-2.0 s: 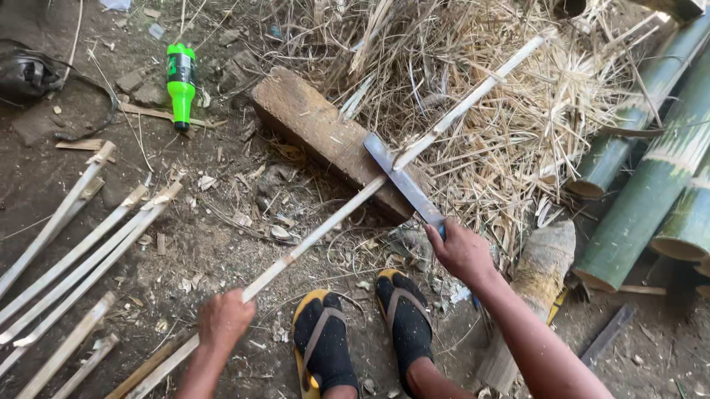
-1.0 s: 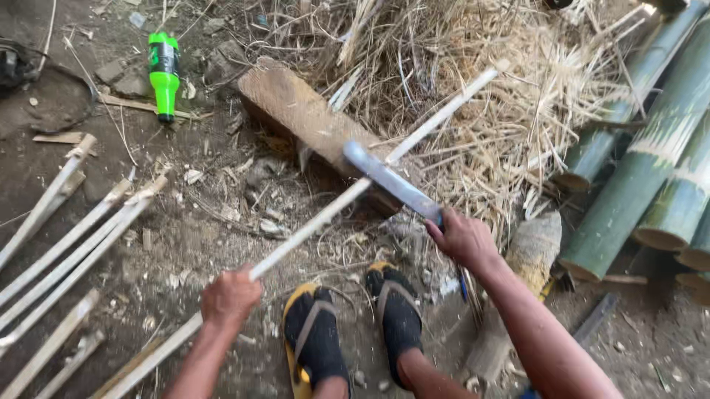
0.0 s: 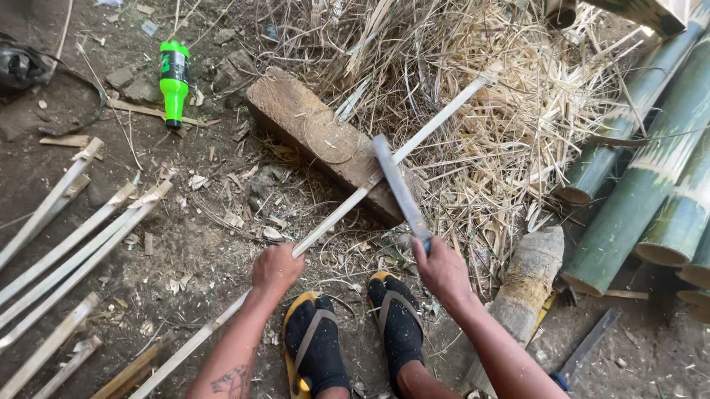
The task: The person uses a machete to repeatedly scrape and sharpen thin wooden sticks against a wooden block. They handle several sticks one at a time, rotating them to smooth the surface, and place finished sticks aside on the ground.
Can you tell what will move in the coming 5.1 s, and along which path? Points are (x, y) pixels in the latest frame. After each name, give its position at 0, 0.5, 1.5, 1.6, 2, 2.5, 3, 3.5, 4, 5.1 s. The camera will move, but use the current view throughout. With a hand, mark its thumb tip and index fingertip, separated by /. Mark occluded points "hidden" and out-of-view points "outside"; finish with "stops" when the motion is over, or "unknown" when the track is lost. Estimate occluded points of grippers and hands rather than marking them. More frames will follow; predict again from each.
machete with blue and black handle: (405, 199) (352, 244) (371, 229) (433, 187) (361, 230) (350, 262) (365, 230) (356, 251) (396, 207) (445, 192)
long thin bamboo strip: (322, 228) (310, 243) (306, 248) (307, 251) (317, 248) (288, 270) (294, 264) (289, 273) (273, 276) (301, 257)
left hand: (303, 250)/(296, 257) (269, 265)/(268, 270) (255, 294)/(252, 300) (237, 308)/(234, 310) (311, 260)/(304, 266) (260, 287)/(258, 282) (286, 273)/(282, 281) (275, 288)/(270, 297) (246, 290)/(243, 282) (305, 257)/(294, 258)
right hand: (412, 245)/(426, 261) (384, 267)/(401, 262) (402, 265)/(422, 267) (443, 225)/(458, 239) (407, 246)/(421, 249) (394, 280)/(413, 275) (400, 263)/(416, 266) (403, 274)/(417, 275) (407, 261)/(422, 263) (451, 242)/(456, 261)

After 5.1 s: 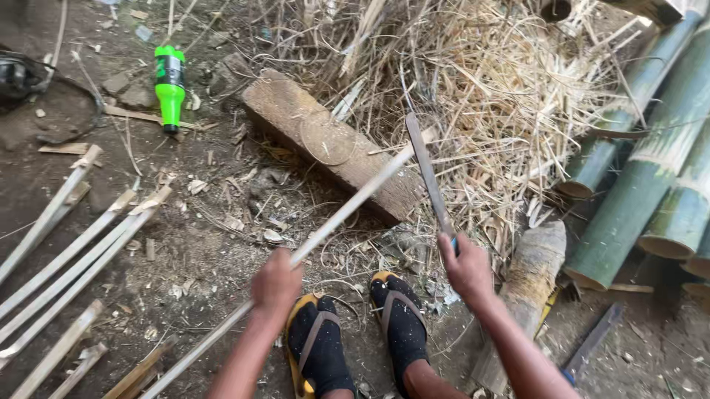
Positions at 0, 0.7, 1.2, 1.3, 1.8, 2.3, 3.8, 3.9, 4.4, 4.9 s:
machete with blue and black handle: (433, 188) (423, 217) (403, 216) (400, 220) (422, 206) (366, 228) (403, 189) (438, 169) (357, 222) (343, 251)
long thin bamboo strip: (294, 262) (342, 206) (391, 169) (382, 178) (382, 184) (384, 186) (353, 209) (347, 214) (367, 196) (348, 211)
left hand: (297, 262)/(286, 263) (295, 257)/(294, 238) (302, 278)/(303, 284) (287, 291)/(291, 297) (320, 255)/(319, 263) (309, 265)/(305, 279) (257, 306)/(258, 320) (252, 311)/(252, 326) (299, 259)/(300, 269) (267, 287)/(264, 296)
right hand: (441, 238)/(448, 256) (420, 258)/(424, 279) (407, 268)/(427, 274) (406, 268)/(427, 275) (431, 252)/(450, 262) (391, 268)/(411, 278) (431, 225)/(444, 233) (450, 205)/(467, 220) (383, 263)/(403, 271) (386, 263)/(405, 261)

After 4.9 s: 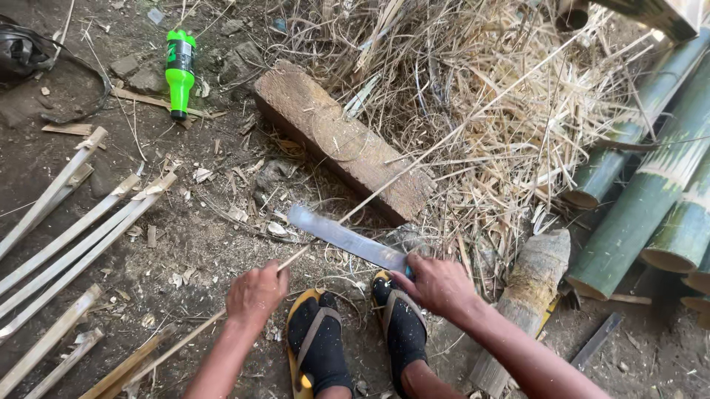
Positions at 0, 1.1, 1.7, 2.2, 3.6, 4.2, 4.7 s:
machete with blue and black handle: (357, 244) (357, 234) (366, 231) (418, 187) (369, 210) (348, 245) (338, 247)
long thin bamboo strip: (364, 204) (385, 184) (381, 187) (372, 192) (375, 181) stops
left hand: (277, 272)/(273, 281) (293, 259)/(288, 271) (278, 264)/(269, 274) (248, 279)/(244, 282) (282, 270)/(280, 278) (279, 277)/(277, 290) (273, 282)/(264, 304)
right hand: (401, 260)/(418, 259) (379, 278)/(404, 276) (397, 267)/(416, 266) (451, 225)/(460, 233) (392, 258)/(413, 264) (389, 272)/(405, 256) (376, 276)/(395, 272)

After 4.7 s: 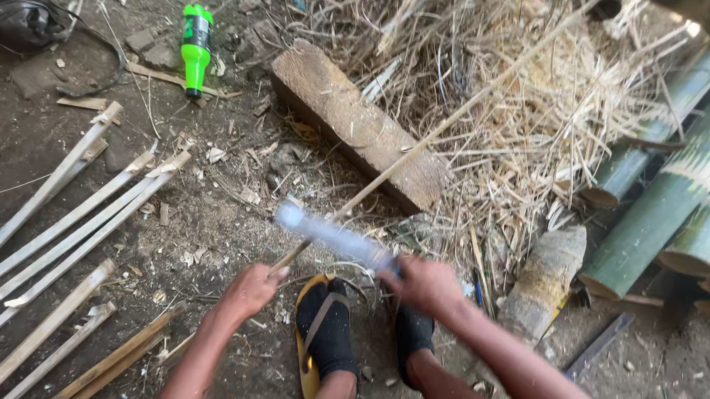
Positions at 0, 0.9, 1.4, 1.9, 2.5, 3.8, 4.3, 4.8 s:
machete with blue and black handle: (346, 242) (394, 217) (390, 215) (355, 250) (444, 178) (419, 188) (402, 209) (378, 236)
long thin bamboo strip: (383, 177) (379, 186) (376, 180) (387, 193) (360, 209) (342, 219) (342, 229) (360, 227)
left hand: (279, 274)/(269, 295) (301, 204)/(306, 213) (301, 232)/(302, 243) (309, 250)/(313, 246) (262, 283)/(259, 272) (291, 256)/(289, 260) (270, 277)/(270, 273) (322, 247)/(319, 255)
right hand: (384, 272)/(403, 269) (423, 255)/(442, 265) (416, 258)/(436, 263) (393, 273)/(414, 273) (460, 216)/(471, 219) (441, 222)/(451, 228) (420, 246)/(443, 251) (413, 266)/(433, 263)

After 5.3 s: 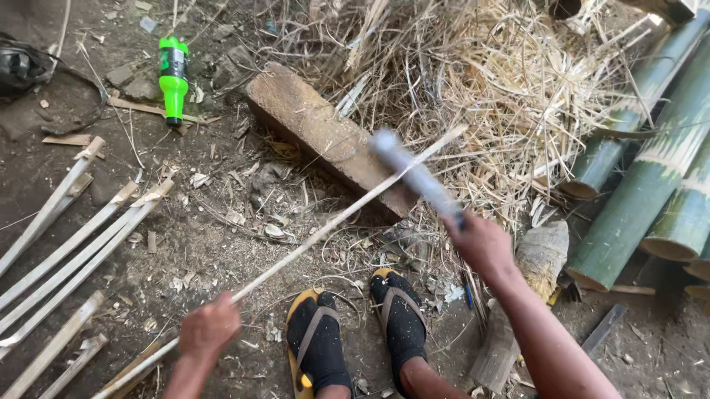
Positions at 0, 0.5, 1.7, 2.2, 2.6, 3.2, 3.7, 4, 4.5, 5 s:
machete with blue and black handle: (423, 182) (396, 200) (435, 153) (425, 161) (380, 184) (353, 209) (399, 183) (333, 251) (357, 213) (335, 233)
long thin bamboo strip: (300, 250) (287, 254) (284, 254) (280, 249) (295, 245) (282, 257) (277, 269) (270, 268) (293, 250) (291, 253)
left hand: (229, 297)/(226, 302) (212, 308)/(211, 316) (222, 310)/(217, 331) (227, 300)/(221, 316) (281, 266)/(282, 271) (262, 281)/(262, 294) (238, 299)/(231, 320) (241, 292)/(232, 313) (284, 255)/(279, 267) (276, 263)/(270, 269)
right hand: (441, 220)/(456, 230) (424, 234)/(437, 239) (450, 189)/(474, 205) (448, 212)/(464, 213) (408, 245)/(425, 237) (394, 263)/(413, 252) (424, 230)/(444, 221) (393, 287)/(406, 260) (394, 267)/(411, 258) (386, 274)/(402, 259)

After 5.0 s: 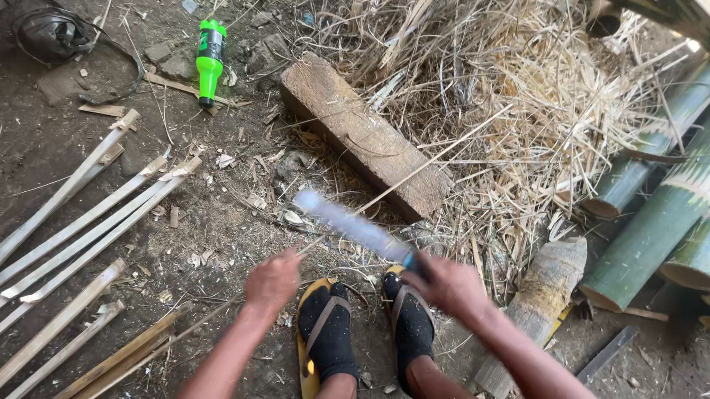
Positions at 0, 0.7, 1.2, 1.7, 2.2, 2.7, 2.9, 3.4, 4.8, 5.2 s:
machete with blue and black handle: (361, 231) (411, 187) (399, 195) (443, 180) (468, 197) (464, 197) (464, 197) (448, 177) (438, 184) (388, 207)
long thin bamboo strip: (311, 246) (297, 255) (298, 246) (283, 255) (275, 277) (263, 135) (348, 110) (370, 199) (329, 234) (320, 239)
left hand: (295, 254)/(288, 260) (236, 298)/(233, 304) (244, 290)/(234, 306) (212, 302)/(206, 316) (225, 283)/(218, 283) (348, 246)/(330, 211) (387, 223)/(381, 205) (298, 259)/(289, 270) (313, 250)/(305, 257) (291, 261)/(288, 275)
right hand: (404, 277)/(421, 265) (439, 238)/(455, 239) (433, 246)/(448, 227) (458, 233)/(476, 232) (412, 243)/(423, 212) (415, 247)/(408, 246) (371, 251)/(364, 235) (456, 239)/(480, 229) (442, 243)/(459, 259) (409, 262)/(428, 265)

